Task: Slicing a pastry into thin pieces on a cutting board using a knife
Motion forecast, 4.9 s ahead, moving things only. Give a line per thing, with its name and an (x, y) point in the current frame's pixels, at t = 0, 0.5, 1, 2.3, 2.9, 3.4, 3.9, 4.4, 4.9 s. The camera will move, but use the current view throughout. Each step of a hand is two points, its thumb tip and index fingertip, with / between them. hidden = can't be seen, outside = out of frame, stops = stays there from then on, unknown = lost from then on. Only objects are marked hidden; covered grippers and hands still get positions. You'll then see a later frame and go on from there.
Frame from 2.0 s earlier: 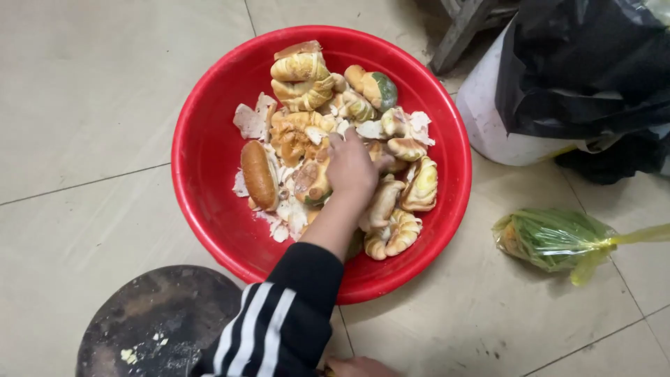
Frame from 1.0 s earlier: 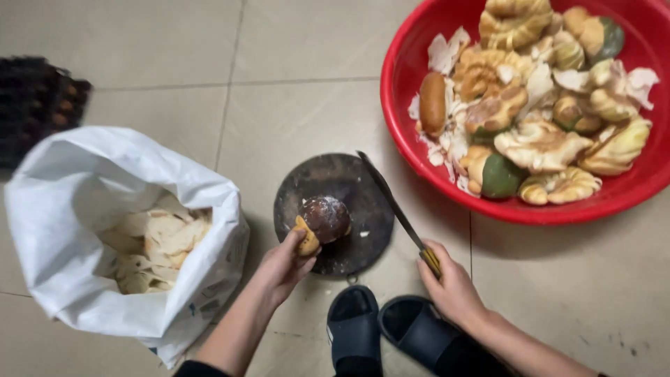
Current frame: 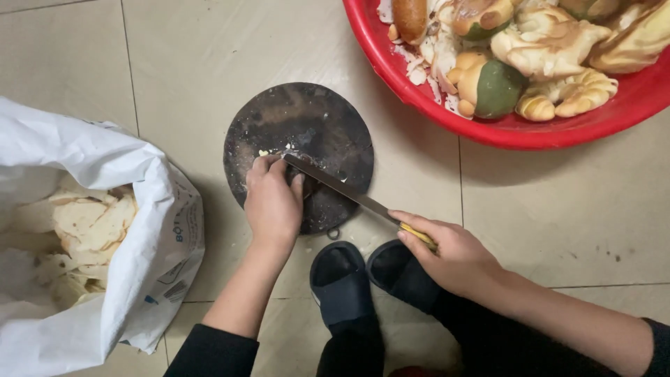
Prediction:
yellow-handled knife: (358, 198) (325, 174) (360, 197) (353, 194) (325, 179) (344, 181) (345, 191) (310, 168) (322, 171)
right hand: (403, 236)/(390, 213) (364, 206)/(352, 190) (405, 237)/(391, 214) (400, 232)/(383, 211) (372, 213)/(358, 197) (388, 218)/(373, 200) (395, 226)/(377, 208) (354, 200)/(341, 185) (362, 202)/(350, 188)

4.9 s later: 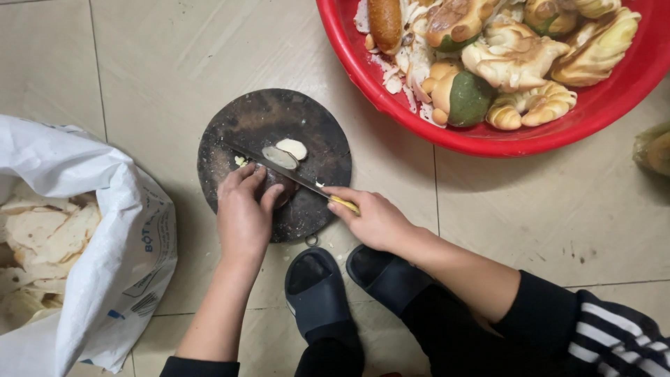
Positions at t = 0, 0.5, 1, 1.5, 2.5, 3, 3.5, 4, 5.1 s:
yellow-handled knife: (294, 177) (326, 199) (294, 173) (327, 202) (275, 170) (291, 177) (319, 187) (327, 198) (279, 168)
right hand: (334, 208)/(324, 193) (372, 236)/(358, 217) (335, 197)/(323, 186) (375, 241)/(359, 220) (320, 204)/(309, 188) (332, 209)/(321, 194) (355, 219)/(342, 201) (376, 233)/(358, 215) (323, 200)/(314, 187)

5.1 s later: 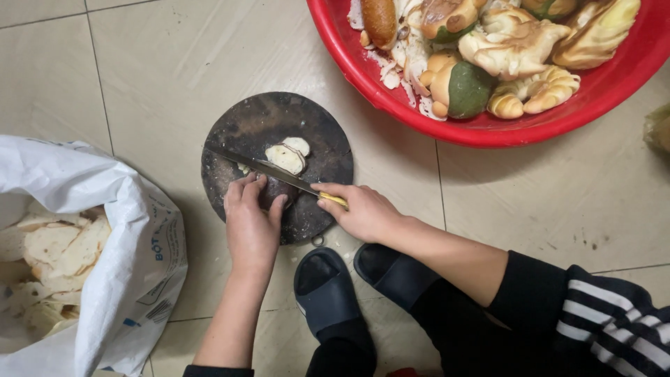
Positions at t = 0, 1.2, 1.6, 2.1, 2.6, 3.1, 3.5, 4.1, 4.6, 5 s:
yellow-handled knife: (278, 174) (313, 197) (293, 189) (281, 179) (335, 200) (336, 212) (334, 211) (293, 190) (283, 180) (343, 206)
right hand: (324, 204)/(314, 191) (362, 229)/(346, 211) (338, 219)/(327, 202) (325, 208)/(315, 193) (394, 239)/(379, 221) (391, 248)/(373, 225) (387, 244)/(369, 223) (338, 220)/(328, 205) (327, 209)/(316, 195) (394, 238)/(378, 222)

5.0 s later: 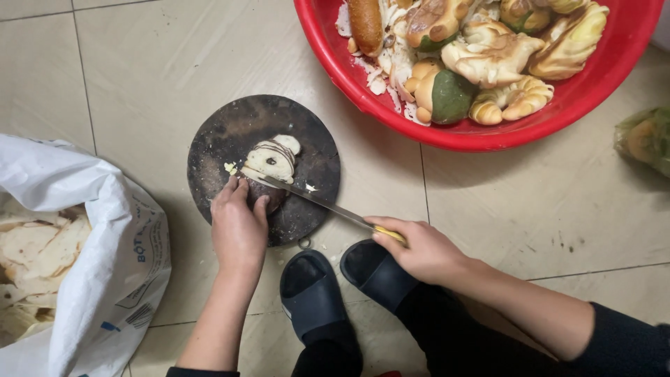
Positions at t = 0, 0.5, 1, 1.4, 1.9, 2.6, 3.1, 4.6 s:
yellow-handled knife: (330, 206) (321, 216) (291, 202) (296, 202) (268, 183) (353, 221) (318, 215) (308, 206)
left hand: (269, 201)/(246, 182) (255, 207)/(242, 183) (268, 204)/(252, 191) (268, 203)/(249, 189) (271, 203)/(249, 184) (265, 204)/(245, 185) stops
right hand: (379, 238)/(364, 222) (375, 251)/(360, 234) (341, 232)/(326, 215) (344, 233)/(332, 215) (312, 213)/(303, 197) (402, 254)/(387, 234) (371, 250)/(355, 230) (355, 239)/(340, 221)

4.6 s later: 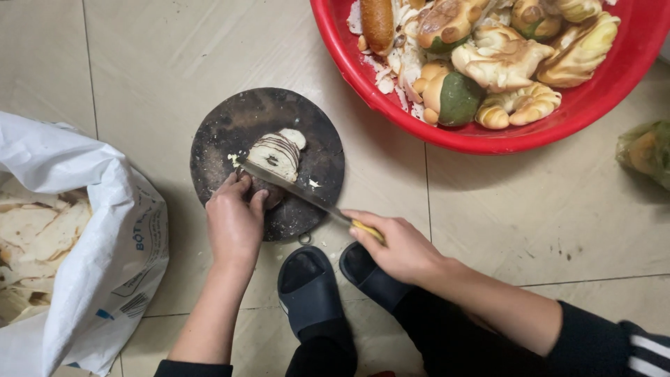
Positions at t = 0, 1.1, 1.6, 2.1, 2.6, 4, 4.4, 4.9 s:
yellow-handled knife: (312, 199) (273, 185) (277, 184) (260, 176) (318, 196) (307, 200) (264, 173) (306, 205)
right hand: (358, 234)/(343, 216) (316, 218)/(306, 201) (320, 214)/(310, 197) (303, 204)/(294, 191) (366, 231)/(351, 212) (354, 235)/(339, 215) (306, 204)/(296, 189) (358, 240)/(341, 218)

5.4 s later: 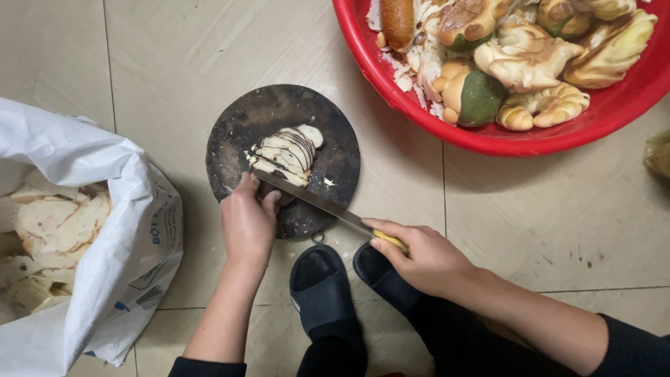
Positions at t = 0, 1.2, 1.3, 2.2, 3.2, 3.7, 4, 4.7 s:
yellow-handled knife: (329, 207) (330, 208) (327, 207) (328, 208) (314, 197) (288, 183) (286, 180) (324, 209)
right hand: (378, 244)/(362, 224) (379, 240)/(360, 223) (375, 239)/(358, 222) (373, 242)/(356, 224) (358, 227)/(344, 211) (333, 215)/(321, 200) (326, 209)/(317, 195) (376, 244)/(359, 224)

